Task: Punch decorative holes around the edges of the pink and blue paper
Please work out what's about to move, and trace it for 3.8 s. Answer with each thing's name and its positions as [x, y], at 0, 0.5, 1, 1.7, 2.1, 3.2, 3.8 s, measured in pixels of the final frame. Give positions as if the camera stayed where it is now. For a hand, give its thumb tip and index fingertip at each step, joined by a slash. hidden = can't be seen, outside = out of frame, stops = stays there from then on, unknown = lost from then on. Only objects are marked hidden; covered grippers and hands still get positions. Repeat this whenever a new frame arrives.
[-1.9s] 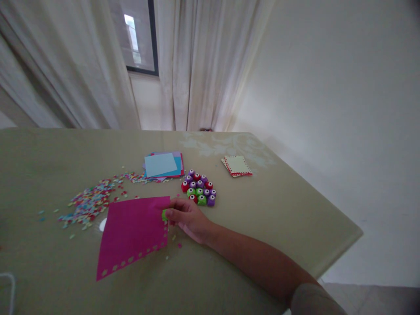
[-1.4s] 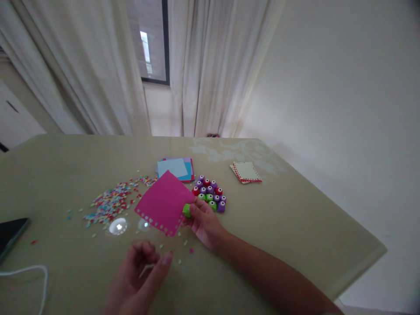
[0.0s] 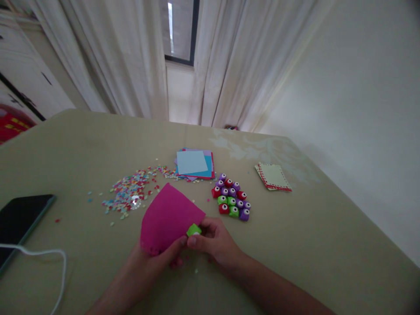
pink paper sheet: [169, 220] [177, 206] [180, 208] [180, 209] [178, 210] [148, 196] [144, 201]
green craft punch: [194, 231] [196, 229] [195, 229] [197, 229] [195, 231] [191, 201] [189, 198]
left hand: [186, 234]/[180, 249] [182, 229]/[176, 241] [183, 229]/[177, 245] [183, 230]/[177, 247] [183, 231]/[179, 246] [163, 215]/[160, 228] [161, 215]/[158, 232]
right hand: [187, 241]/[185, 236] [191, 234]/[189, 231] [190, 233]/[189, 235] [192, 231]/[189, 235] [191, 233]/[181, 234] [189, 193]/[189, 183] [203, 201]/[207, 194]

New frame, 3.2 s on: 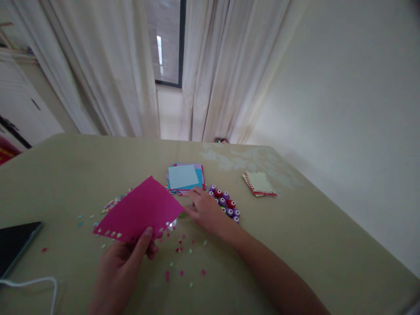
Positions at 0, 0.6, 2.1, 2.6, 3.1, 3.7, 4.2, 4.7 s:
pink paper sheet: [140, 213] [137, 218] [142, 216] [139, 217] [144, 224] [150, 233] [146, 223] [145, 218]
red craft punch: hidden [200, 205] [178, 222] [178, 223] [177, 226] [177, 230] [178, 223] [175, 225]
left hand: [156, 229]/[153, 244] [154, 230]/[151, 249] [161, 231]/[160, 244] [161, 230]/[161, 243] [163, 234]/[163, 250] [165, 238]/[167, 255] [169, 238]/[168, 232] [163, 233]/[164, 245]
right hand: [181, 207]/[181, 197] [196, 214]/[199, 207] [168, 239]/[175, 224] [169, 245]/[174, 221] [168, 245]/[172, 227] [176, 217]/[180, 223] [171, 230]/[171, 226] [171, 233]/[170, 231]

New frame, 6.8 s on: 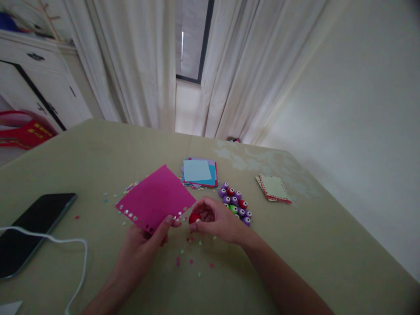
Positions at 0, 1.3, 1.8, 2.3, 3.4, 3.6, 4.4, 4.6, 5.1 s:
pink paper sheet: [156, 199] [161, 200] [153, 203] [150, 205] [156, 211] [158, 208] [157, 206] [158, 209] [162, 213]
red craft punch: [194, 219] [196, 199] stops
green craft punch: [226, 207] [222, 208] [208, 206] [203, 210] [204, 213] [205, 211] [201, 213] [200, 214] [203, 210]
left hand: [173, 216]/[171, 232] [176, 222]/[174, 230] [176, 221]/[174, 236] [173, 224]/[172, 238] [181, 227]/[176, 241] [182, 226]/[177, 240] [182, 226]/[178, 238] [178, 227]/[175, 240] [180, 229]/[176, 249]
right hand: [188, 228]/[192, 213] [221, 212]/[219, 209] [197, 216]/[208, 206] [188, 229]/[200, 205] [187, 231]/[192, 217] [191, 227]/[193, 214] [187, 231]/[192, 212] [184, 233]/[192, 213] [189, 231]/[194, 211]

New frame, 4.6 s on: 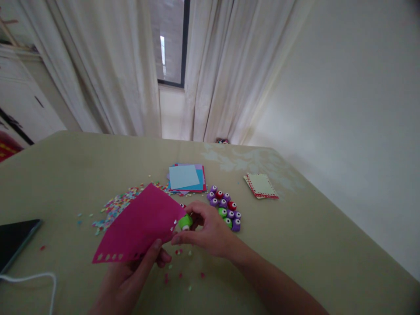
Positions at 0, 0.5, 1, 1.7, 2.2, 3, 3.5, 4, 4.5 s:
pink paper sheet: [141, 224] [146, 228] [141, 221] [145, 223] [149, 229] [149, 227] [149, 229] [146, 226] [138, 221]
green craft punch: [184, 224] [188, 220] [188, 221] [186, 220] [187, 224] [185, 221] [184, 227] [186, 223] [193, 209]
left hand: [163, 241]/[163, 255] [166, 243]/[164, 264] [165, 237]/[164, 259] [168, 238]/[168, 255] [168, 246]/[163, 256] [168, 244]/[159, 275] [168, 244]/[159, 277] [161, 233]/[164, 249] [158, 235]/[161, 258]
right hand: [169, 247]/[179, 223] [174, 244]/[181, 221] [177, 242]/[180, 221] [171, 239]/[179, 217] [174, 241]/[180, 231] [177, 228]/[181, 234] [178, 223]/[181, 232] [178, 231]/[178, 226] [188, 213]/[186, 206]

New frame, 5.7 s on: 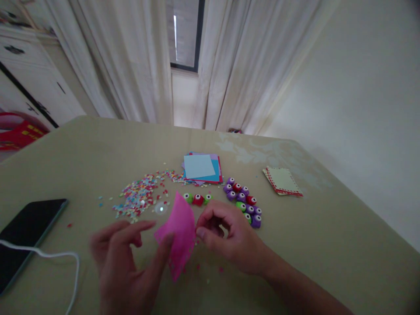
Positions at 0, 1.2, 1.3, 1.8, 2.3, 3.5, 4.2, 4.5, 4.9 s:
pink paper sheet: [178, 233] [196, 225] [194, 221] [190, 227] [185, 220] [173, 197] [177, 200] [177, 199] [178, 202]
purple craft punch: [232, 195] [232, 195] [232, 195] [232, 195] [232, 195] [217, 206] [216, 202] [216, 203] [211, 213]
right hand: [197, 233]/[200, 234] [198, 247]/[198, 248] [202, 238]/[202, 240] [211, 210]/[202, 214] [208, 225]/[201, 229] [208, 218]/[217, 203] [209, 212]/[218, 198] [210, 214]/[217, 199] [208, 225]/[212, 205]

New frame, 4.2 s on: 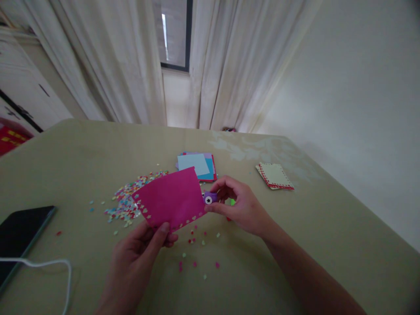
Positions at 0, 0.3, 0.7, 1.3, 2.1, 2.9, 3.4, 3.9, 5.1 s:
pink paper sheet: [171, 199] [170, 198] [172, 202] [162, 208] [184, 202] [189, 204] [164, 195] hidden [199, 267]
purple craft punch: [209, 199] [210, 200] [205, 209] [186, 223] [181, 234] [182, 237] [180, 240] [195, 218] [195, 218]
purple craft punch: [221, 185] [221, 185] [221, 185] [221, 185] [221, 185] [221, 185] [221, 185] [222, 185] [197, 200]
left hand: [172, 224]/[171, 224] [172, 223]/[171, 227] [174, 224]/[173, 227] [176, 226]/[177, 228] [174, 226]/[174, 225] [177, 225]/[179, 226] [160, 215]/[158, 219] unknown
right hand: [202, 209]/[211, 195] [204, 211]/[211, 196] [202, 222]/[206, 202] [183, 240]/[183, 213] [175, 250]/[177, 237] [174, 248]/[178, 237] [177, 253]/[183, 231] [221, 190]/[217, 186] [195, 200]/[191, 192]

